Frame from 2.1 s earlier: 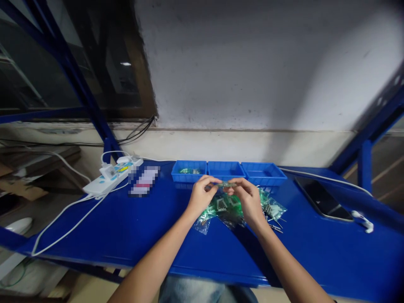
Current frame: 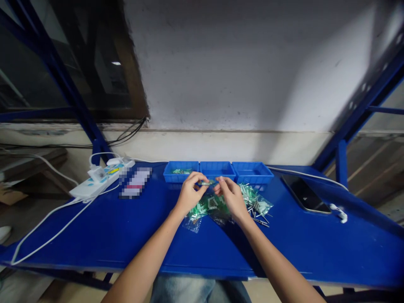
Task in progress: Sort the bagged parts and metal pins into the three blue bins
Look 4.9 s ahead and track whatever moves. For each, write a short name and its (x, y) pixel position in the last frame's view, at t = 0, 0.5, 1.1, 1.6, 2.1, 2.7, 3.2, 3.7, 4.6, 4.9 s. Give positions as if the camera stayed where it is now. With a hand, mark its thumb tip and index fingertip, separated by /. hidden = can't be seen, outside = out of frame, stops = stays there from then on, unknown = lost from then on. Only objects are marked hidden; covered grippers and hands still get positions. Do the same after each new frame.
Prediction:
small bag of green and white parts: (208, 183) (218, 177) (216, 182) (202, 173) (181, 172) stops
small clear bag of metal pins: hidden hidden hidden hidden hidden (210, 185) (211, 184) (224, 173) hidden hidden
small clear bag of metal pins: hidden hidden hidden hidden hidden hidden hidden hidden (211, 189) (214, 178)
left hand: (207, 185)/(209, 183) (208, 179)/(212, 182) (214, 189)/(220, 190) (198, 174)/(197, 175) (201, 183)/(200, 185) (204, 185)/(204, 184) (207, 179)/(210, 185) (210, 184)/(211, 182) (205, 191)/(205, 192) (213, 182)/(212, 177)
right hand: (219, 178)/(215, 181) (222, 182)/(224, 181) (221, 179)/(216, 184) (217, 186)/(215, 172) (222, 183)/(219, 179) (215, 182)/(213, 184) (218, 187)/(214, 188) (231, 176)/(228, 174) (220, 184)/(218, 182) (217, 182)/(217, 181)

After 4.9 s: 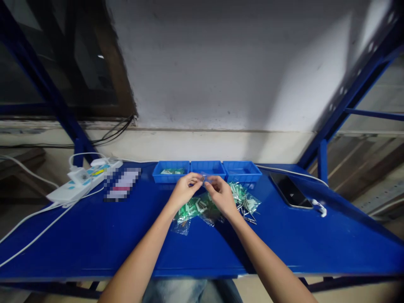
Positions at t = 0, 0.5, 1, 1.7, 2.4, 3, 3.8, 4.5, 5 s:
small clear bag of metal pins: (204, 178) (207, 181) (205, 181) (262, 145) hidden hidden hidden hidden hidden
small bag of green and white parts: hidden hidden hidden hidden (195, 201) (202, 181) (196, 180) (197, 178) (197, 176)
left hand: (203, 183)/(202, 178) (206, 183)/(205, 185) (202, 178)/(200, 180) (205, 189)/(204, 189) (196, 198)/(196, 196) (203, 184)/(207, 180) (191, 169)/(198, 177) (194, 177)/(193, 170) (197, 180)/(195, 174)
right hand: (207, 182)/(207, 181) (208, 181)/(208, 183) (211, 188)/(204, 180) (264, 155)/(264, 147) (194, 212)/(195, 196) (204, 171)/(203, 171) (203, 175)/(197, 173) (202, 174)/(201, 172) (207, 187)/(201, 183)

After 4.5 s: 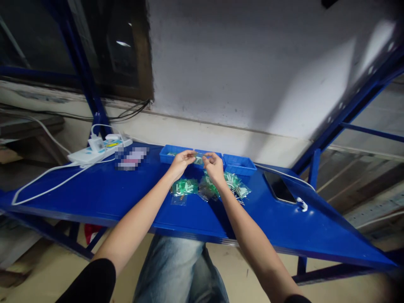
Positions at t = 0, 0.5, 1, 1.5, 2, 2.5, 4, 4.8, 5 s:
small bag of green and white parts: (199, 160) (200, 158) (185, 154) hidden hidden hidden hidden hidden hidden
small bag of green and white parts: (191, 186) (191, 186) (193, 185) (198, 168) (199, 161) (209, 157) (182, 155) hidden hidden
small bag of green and white parts: (180, 188) (180, 188) (180, 188) (180, 188) (180, 188) (180, 188) (180, 188) (196, 165) (195, 160)
left hand: (197, 159)/(196, 153) (199, 161)/(198, 157) (182, 152)/(184, 151) (190, 155)/(192, 158) (197, 160)/(197, 162) (200, 164)/(206, 161) (185, 155)/(187, 152) (192, 160)/(195, 162) (193, 163)/(190, 153)
right hand: (204, 156)/(203, 156) (206, 168)/(202, 164) (193, 181)/(191, 173) (203, 168)/(200, 165) (202, 168)/(198, 165) (211, 159)/(211, 159) (185, 185)/(184, 170) (202, 170)/(196, 170) (197, 170)/(194, 165)

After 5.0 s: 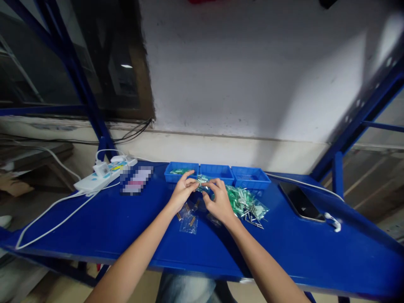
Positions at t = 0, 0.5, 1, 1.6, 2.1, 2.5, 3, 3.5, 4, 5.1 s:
small bag of green and white parts: (201, 182) (208, 183) (215, 180) (206, 180) (203, 184) (178, 172) stops
left hand: (200, 184)/(195, 172) (202, 188)/(211, 186) (205, 185)/(209, 184) (202, 184)/(204, 180) (200, 180)/(202, 184) (182, 172)/(173, 165) (193, 181)/(194, 180) (193, 181)/(195, 181) (201, 184)/(203, 186) (203, 187)/(203, 191)
right hand: (205, 192)/(201, 186) (212, 181)/(216, 180) (216, 181)/(219, 177) (211, 185)/(208, 182) (211, 190)/(199, 184) (203, 193)/(199, 189) (200, 201)/(193, 190) (199, 208)/(196, 210) (214, 181)/(214, 186) (207, 186)/(206, 188)

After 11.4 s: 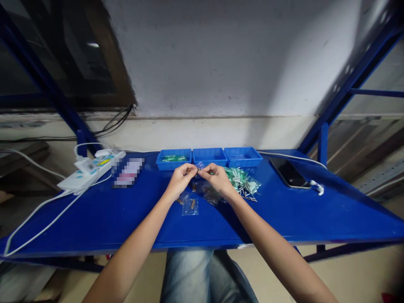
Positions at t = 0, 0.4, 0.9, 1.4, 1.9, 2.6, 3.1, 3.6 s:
small clear bag of metal pins: (199, 168) (200, 170) (186, 158) (182, 157) stops
small clear bag of metal pins: (197, 188) (197, 188) (197, 188) (197, 185) (197, 167) stops
left hand: (198, 169)/(197, 170) (199, 171)/(199, 168) (183, 156)/(183, 154) (196, 186)/(196, 177) (194, 171)/(191, 166) (196, 171)/(194, 172) (196, 169)/(196, 172) (197, 172)/(196, 176)
right hand: (199, 171)/(202, 174) (200, 170)/(201, 173) (205, 171)/(197, 166) (205, 171)/(204, 171) (198, 173)/(198, 174) (199, 170)/(199, 173) (197, 172)/(196, 174) (200, 172)/(199, 177)

